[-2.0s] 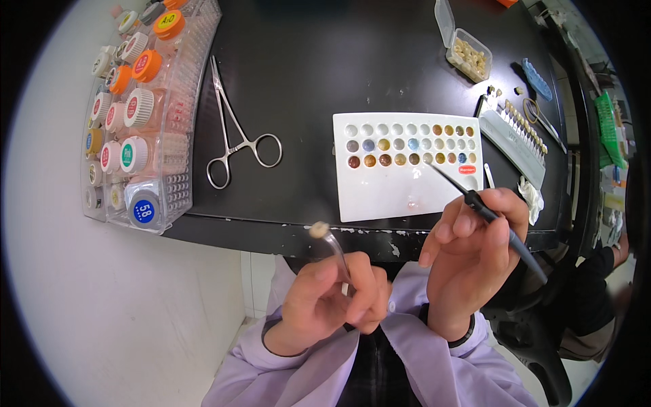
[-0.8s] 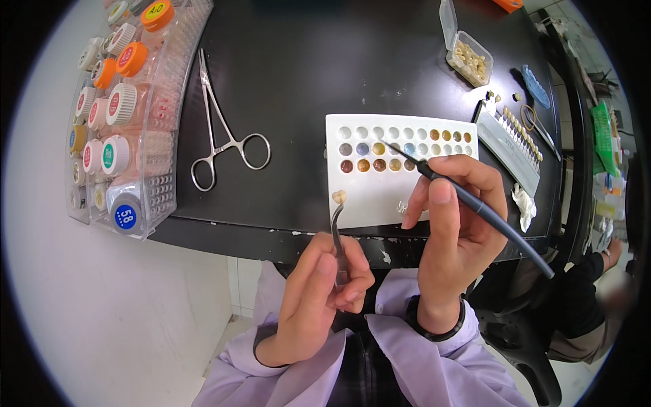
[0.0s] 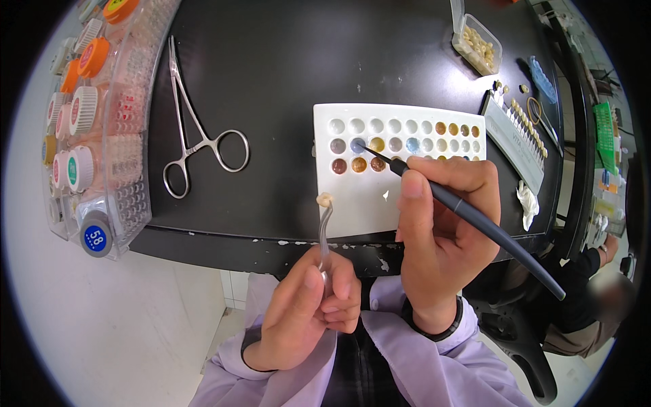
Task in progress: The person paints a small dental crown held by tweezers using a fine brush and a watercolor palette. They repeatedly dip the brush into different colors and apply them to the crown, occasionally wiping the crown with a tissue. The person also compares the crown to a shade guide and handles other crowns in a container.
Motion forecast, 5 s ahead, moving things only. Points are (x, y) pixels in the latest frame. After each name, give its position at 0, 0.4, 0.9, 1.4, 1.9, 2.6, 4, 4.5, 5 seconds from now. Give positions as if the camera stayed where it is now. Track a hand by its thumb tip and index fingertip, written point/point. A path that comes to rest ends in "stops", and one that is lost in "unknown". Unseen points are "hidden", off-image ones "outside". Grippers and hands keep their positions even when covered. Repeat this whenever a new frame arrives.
curved metal tweezers: (324, 263) (323, 263) (322, 261) (321, 261) (326, 260) (327, 261) (337, 260) (339, 260) (341, 268)
small dental crown: (324, 199) (325, 198) (326, 199) (325, 199) (327, 195) (329, 196) (325, 204) (328, 205) (337, 208)
dark fine-tipped brush: (468, 212) (470, 210) (448, 241) (449, 239) (446, 246) (448, 245) (447, 261) stops
left hand: (303, 267)/(345, 290) (307, 260)/(332, 296) (297, 258)/(335, 296) (303, 261)/(329, 298) (303, 262)/(343, 289) (305, 263)/(344, 289) (347, 281)/(354, 270) (351, 280)/(357, 269) (361, 286)/(360, 269)
right hand: (399, 180)/(416, 167) (410, 180)/(428, 170) (403, 237)/(428, 215) (399, 238)/(429, 215) (393, 242)/(425, 218) (396, 239)/(427, 216) (404, 256)/(429, 227) (408, 253)/(426, 222) (411, 259)/(432, 220)

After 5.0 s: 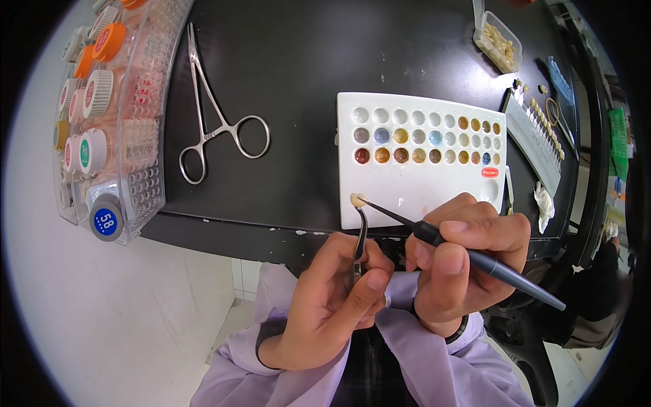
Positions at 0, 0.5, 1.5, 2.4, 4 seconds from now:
small dental crown: (357, 199) (355, 213) stops
dark fine-tipped brush: (472, 256) (497, 220) (504, 190) (494, 245) (500, 247)
left hand: (378, 280)/(378, 263) (377, 281)/(377, 265) (351, 267)/(377, 269) stops
right hand: (432, 253)/(456, 212) (484, 214)/(482, 177) (420, 150)/(440, 157) (471, 263)/(484, 207) (448, 231)/(476, 215)

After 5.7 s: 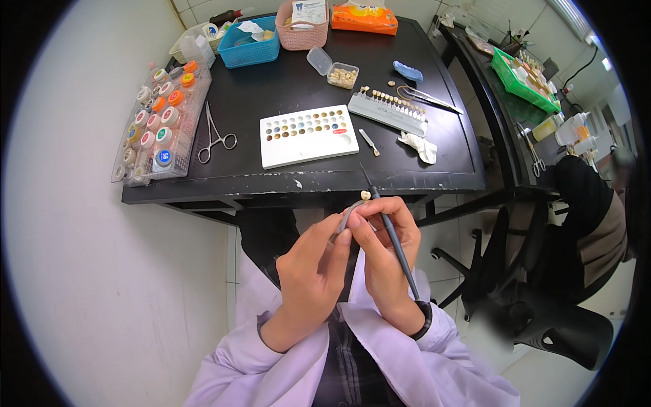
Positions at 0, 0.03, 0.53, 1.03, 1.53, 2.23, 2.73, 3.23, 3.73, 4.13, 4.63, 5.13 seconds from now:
curved metal tweezers: (340, 226) (340, 226) (369, 148) (366, 118) (366, 117) (367, 113) (380, 121) (364, 107) stops
small dental crown: (365, 194) (366, 194) (382, 126) (374, 105) (373, 106) (373, 105) (391, 114) (372, 98) stops
dark fine-tipped brush: (393, 234) (393, 234) (447, 197) (439, 140) (424, 138) (419, 142) (432, 129) (437, 129) (448, 127) stops
left hand: (344, 233)/(341, 218) (344, 232)/(342, 217) (364, 157)/(369, 164) (367, 121)/(368, 132) (366, 116)/(367, 128) (366, 111)/(366, 122) (379, 119)/(378, 132) (363, 105)/(362, 118) (367, 108)/(366, 120) (366, 105)/(366, 117) stops
right hand: (354, 219)/(364, 210) (356, 218)/(365, 209) (419, 175)/(429, 171) (417, 128)/(424, 122) (402, 138)/(410, 122) (398, 145)/(405, 127) (405, 136)/(426, 118) (409, 135)/(430, 120) (420, 130)/(442, 124) stops

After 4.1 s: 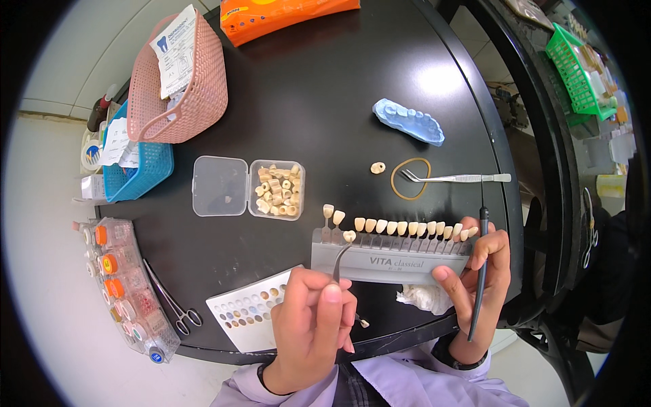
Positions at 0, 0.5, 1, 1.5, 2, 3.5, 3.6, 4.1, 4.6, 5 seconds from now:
curved metal tweezers: (336, 276) (336, 275) (337, 275) (332, 272) (316, 269) (344, 270) stops
small dental crown: (349, 236) (349, 236) (350, 236) (342, 233) (317, 221) (348, 225) stops
left hand: (330, 286)/(338, 288) (330, 285)/(339, 287) (324, 280)/(341, 300) (323, 274)/(336, 297) (324, 277)/(345, 277) (341, 283)/(362, 283) stops

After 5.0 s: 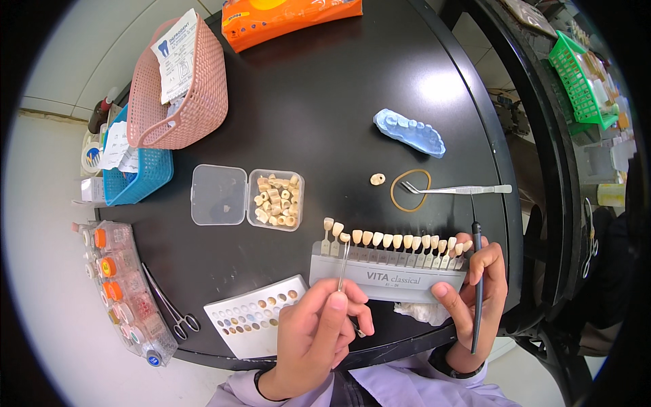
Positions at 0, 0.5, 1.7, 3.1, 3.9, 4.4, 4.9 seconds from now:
curved metal tweezers: (341, 282) (338, 281) outside outside (287, 406) (313, 403) (301, 406)
small dental crown: (345, 237) (339, 236) outside (241, 398) (270, 394) (308, 391) (291, 395)
dark fine-tipped brush: (479, 281) (478, 281) (471, 268) (451, 350) (475, 352) (489, 377) (447, 357)
VITA tooth shade guide: (389, 266) (390, 263) (380, 237) (370, 287) stops
left hand: (338, 295)/(361, 297) (334, 294)/(358, 296) outside outside outside outside/(329, 406) outside

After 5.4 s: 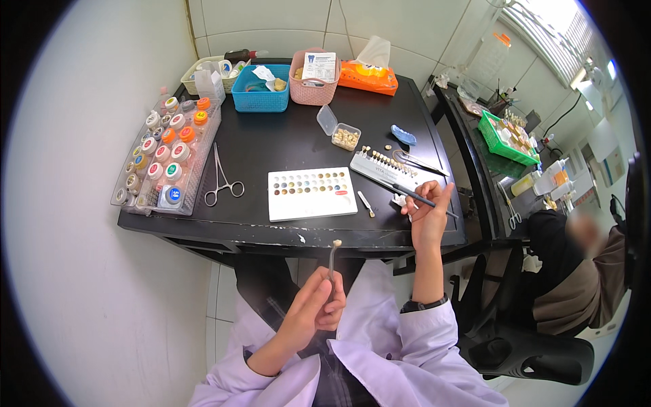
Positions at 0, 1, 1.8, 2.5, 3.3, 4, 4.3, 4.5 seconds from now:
curved metal tweezers: (331, 273) (344, 279) (340, 279) (334, 277) (338, 272) (318, 281) (319, 281) (325, 288)
small dental crown: (337, 243) (354, 256) (350, 254) (343, 251) (344, 254) (324, 268) (326, 267) (332, 276)
dark fine-tipped brush: (419, 197) (399, 199) (385, 206) stops
crumpled white tissue: (401, 202) (401, 202) (401, 202) (411, 205) (412, 201) (437, 202) (451, 211) (446, 216)
left hand: (326, 280)/(340, 291) (334, 287)/(348, 300) (333, 287)/(346, 301) (330, 285)/(341, 298) (332, 275)/(339, 295) (315, 288)/(323, 302) (315, 289)/(325, 304) (320, 295)/(327, 308)
right hand: (453, 186)/(426, 198) (403, 203)/(402, 198) (394, 211)/(398, 207) (416, 211)/(415, 208) (416, 215)/(417, 201) (435, 204)/(436, 200) (458, 209)/(451, 203) (454, 211)/(445, 207)

